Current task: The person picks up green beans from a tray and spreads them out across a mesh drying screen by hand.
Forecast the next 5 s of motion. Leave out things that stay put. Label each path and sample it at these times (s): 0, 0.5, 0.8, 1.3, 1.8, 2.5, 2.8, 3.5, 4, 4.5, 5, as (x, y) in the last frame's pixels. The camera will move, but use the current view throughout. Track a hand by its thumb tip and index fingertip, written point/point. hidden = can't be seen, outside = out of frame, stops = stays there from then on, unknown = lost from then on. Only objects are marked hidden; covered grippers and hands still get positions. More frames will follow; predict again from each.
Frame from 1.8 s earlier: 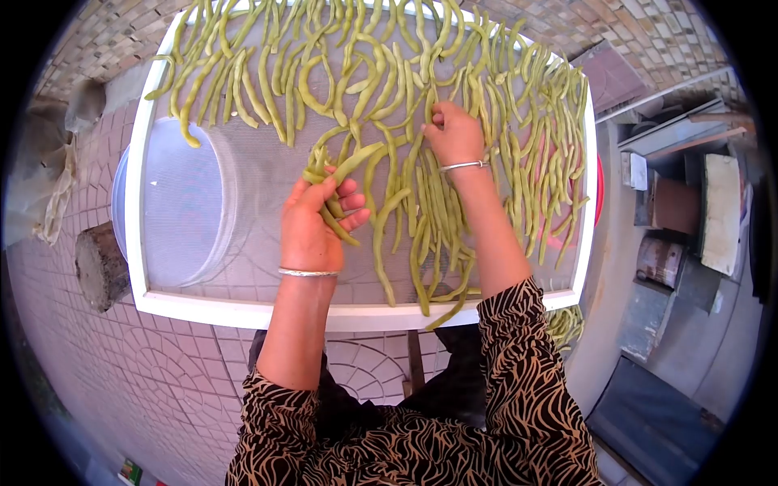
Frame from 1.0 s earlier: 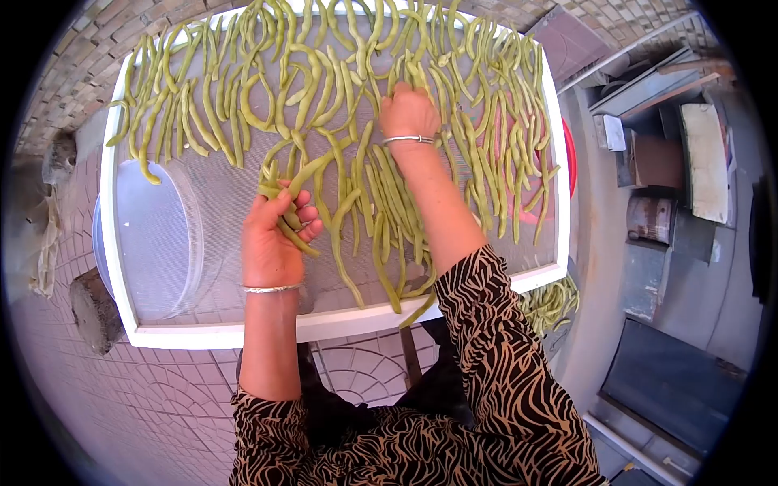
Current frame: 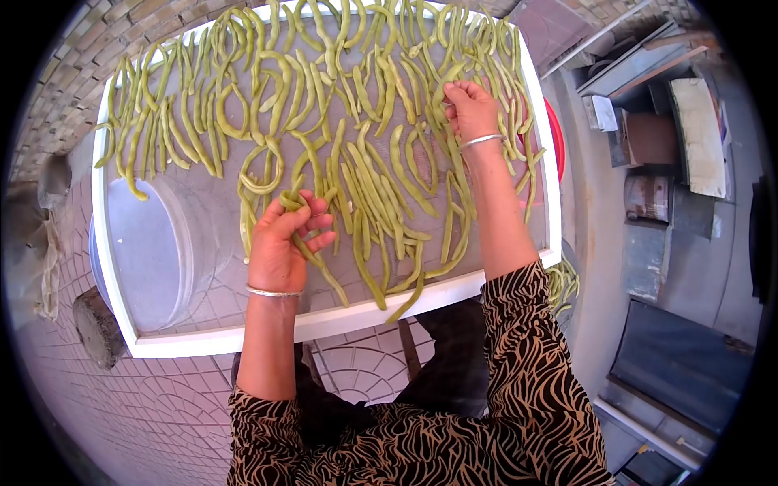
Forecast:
curled green bean: (293, 207) (303, 203) (381, 221) (433, 214) (428, 191) stops
small bunch of long green beans: hidden hidden hidden hidden (390, 201) (492, 214) (518, 220) (478, 226) stops
bent green bean: (410, 300) (410, 300) (410, 300) (410, 300) (410, 300) (410, 300) (418, 270) (424, 265) (417, 272) (422, 270) hidden
left hand: (303, 207)/(308, 194) (320, 211)/(317, 189) (371, 258)/(373, 209) (366, 246)/(364, 224) (376, 258)/(375, 240) (387, 262)/(384, 252) (415, 291)/(400, 284) (416, 287)/(411, 269) (401, 297)/(390, 272) (400, 283)/(401, 274) (405, 334)/(408, 324)
right hand: (447, 83)/(446, 88) (395, 140)/(390, 138) (368, 225)/(366, 222) (425, 228)/(432, 213) (388, 222)/(400, 203) (493, 225)/(495, 215) (525, 240)/(521, 219) (519, 227)/(522, 228) (529, 262)/(530, 257) (536, 330)/(542, 326) (537, 297)/(564, 285)

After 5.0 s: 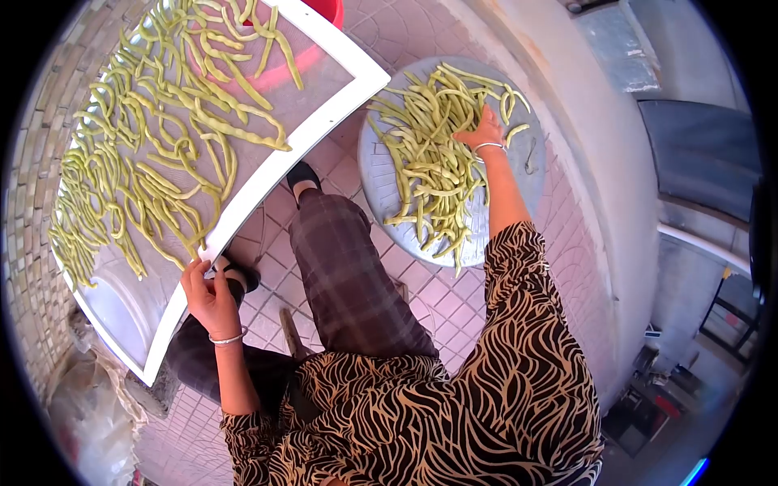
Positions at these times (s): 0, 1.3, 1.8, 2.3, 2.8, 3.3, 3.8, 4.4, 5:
large handful of green beans: (472, 112) (463, 100) (469, 108) (506, 110) (498, 64) (101, 186) (93, 302) (109, 299) (114, 286)
left hand: (218, 273)/(209, 264) (219, 266)/(211, 257) (219, 269)/(210, 258) (221, 278)/(210, 266) (222, 288)/(204, 276) (146, 310)/(133, 273) (101, 332)/(107, 310) (109, 337)/(109, 332) (115, 342)/(110, 343)
right hand: (453, 137)/(487, 105) (455, 120)/(468, 98) (464, 123)/(477, 101) (504, 127)/(509, 113) (493, 91)/(497, 65) (111, 210)/(99, 168) (97, 315)/(94, 297) (102, 296)/(106, 293) (111, 289)/(114, 279)

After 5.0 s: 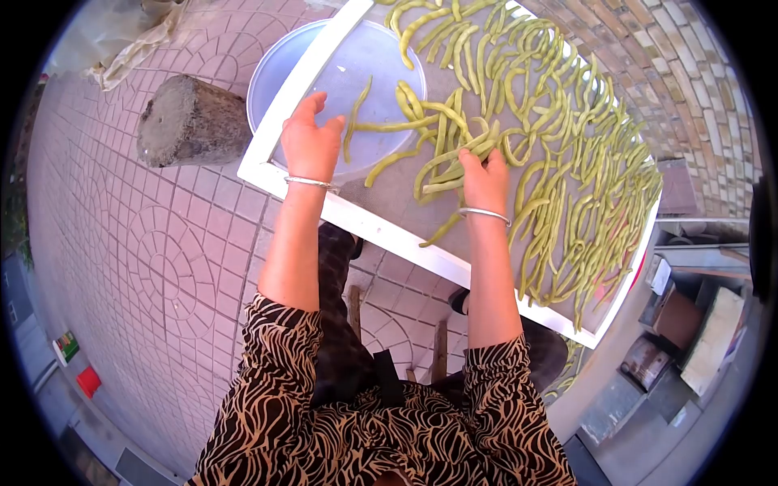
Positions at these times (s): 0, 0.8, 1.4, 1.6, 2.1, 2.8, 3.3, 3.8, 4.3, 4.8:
large handful of green beans: (462, 152) (374, 34) hidden hidden hidden hidden hidden hidden hidden hidden
arched green bean: hidden (336, 48) (342, 70) (345, 62) (315, 62) stops
long darker green bean: hidden hidden (358, 34) (358, 34) (358, 34) (358, 34) (354, 33) (353, 17) stops
left hand: (338, 118)/(321, 97) (332, 105)/(325, 99) (335, 103)/(330, 98) (333, 103)/(327, 98) (332, 103)/(329, 100) (350, 109)/(346, 105) (347, 110)/(346, 107) (349, 109)/(347, 106) (345, 106)/(347, 103) (342, 105)/(342, 105)
right hand: (463, 150)/(471, 153) (364, 30)/(366, 30) (366, 59)/(371, 55) (365, 62)/(372, 66) (363, 54)/(361, 52) (373, 36)/(382, 28) (364, 31)/(371, 22) (355, 30)/(354, 18) (410, 86)/(421, 76) (391, 59)/(406, 62)

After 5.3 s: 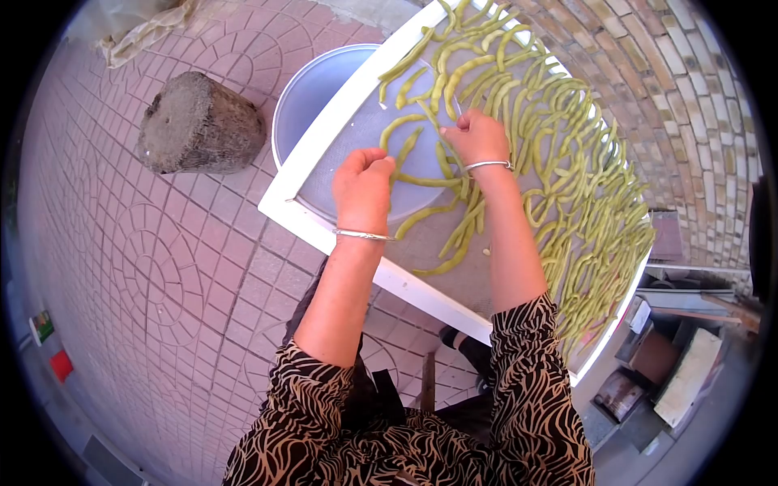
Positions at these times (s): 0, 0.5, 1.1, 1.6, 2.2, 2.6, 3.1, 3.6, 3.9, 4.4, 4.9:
thick tapered yellow-green bean: (444, 160) (444, 160) (440, 145) (389, 111) (376, 105) (372, 115) stops
long bowed green bean: (429, 181) (429, 181) (429, 181) (429, 181) (429, 181) (429, 181) (429, 181) (429, 181) (437, 194) (512, 153) hidden
left hand: (390, 159)/(389, 155) (397, 161)/(396, 156) (369, 154)/(371, 150) (359, 151)/(358, 146) (354, 150)/(354, 144) (354, 150)/(349, 142) (378, 152)/(381, 147) (396, 177)/(379, 163) (381, 188)/(376, 179) (384, 180)/(374, 169) (380, 168)/(376, 161)
right hand: (446, 130)/(462, 131) (466, 113)/(470, 114) (442, 152)/(451, 142) (400, 91)/(399, 90) (365, 122)/(387, 123) (472, 168)/(478, 154) (425, 121)/(434, 124) (473, 157)/(477, 150) (458, 188)/(456, 172) (477, 161)/(483, 158) (457, 161)/(468, 158)

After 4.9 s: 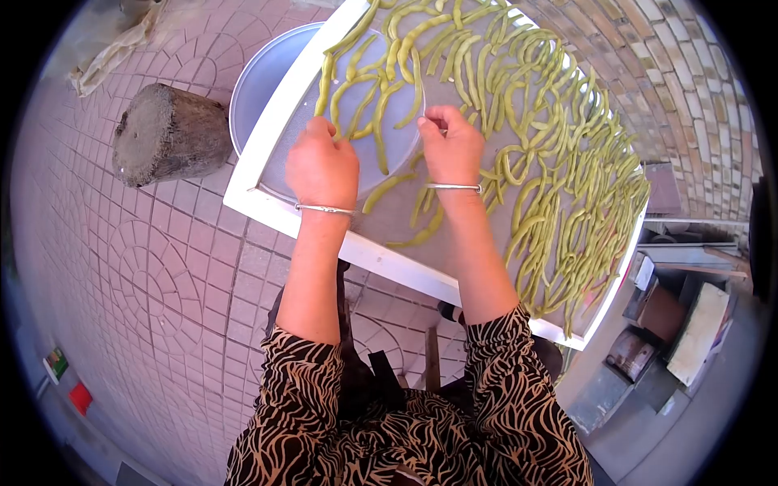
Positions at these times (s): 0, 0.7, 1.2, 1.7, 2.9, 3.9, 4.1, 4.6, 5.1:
left hand: (336, 143)/(330, 136) (382, 162)/(379, 145) (380, 179)/(381, 173) (379, 168)/(372, 167) (374, 146)/(367, 146) (412, 176)/(412, 158) (422, 194)/(422, 180) (417, 195)/(419, 190) (417, 174)/(414, 169)
right hand: (417, 124)/(429, 119) (435, 109)/(440, 103) (431, 107)/(434, 106) (414, 135)/(424, 137) (402, 147)/(410, 155) (454, 150)/(467, 150) (453, 133)/(462, 135) (508, 120)/(503, 128) (454, 144)/(466, 138)

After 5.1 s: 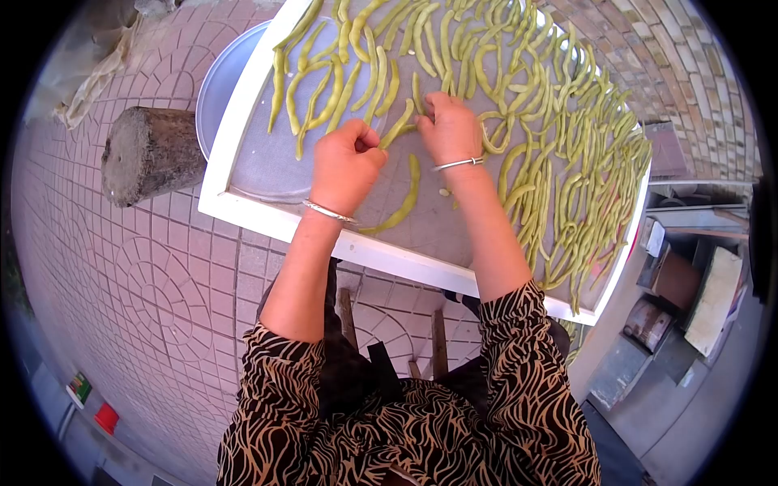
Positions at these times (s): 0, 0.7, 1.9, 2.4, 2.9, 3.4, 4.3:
crescent-shaped green bean: (407, 204) (407, 204) (414, 177) (419, 166) (418, 137) (423, 143) (424, 143)
left hand: (377, 153)/(373, 148) (364, 150)/(358, 145) (406, 181)/(398, 170) (412, 195)/(402, 188) (413, 162)/(408, 148) (409, 169)/(405, 153) (412, 172)/(410, 154)
right hand: (420, 116)/(432, 109) (418, 139)/(414, 131) (444, 106)/(448, 105) (451, 128)/(453, 120) (455, 164)/(456, 160) (474, 158)/(482, 152) (449, 153)/(458, 147)

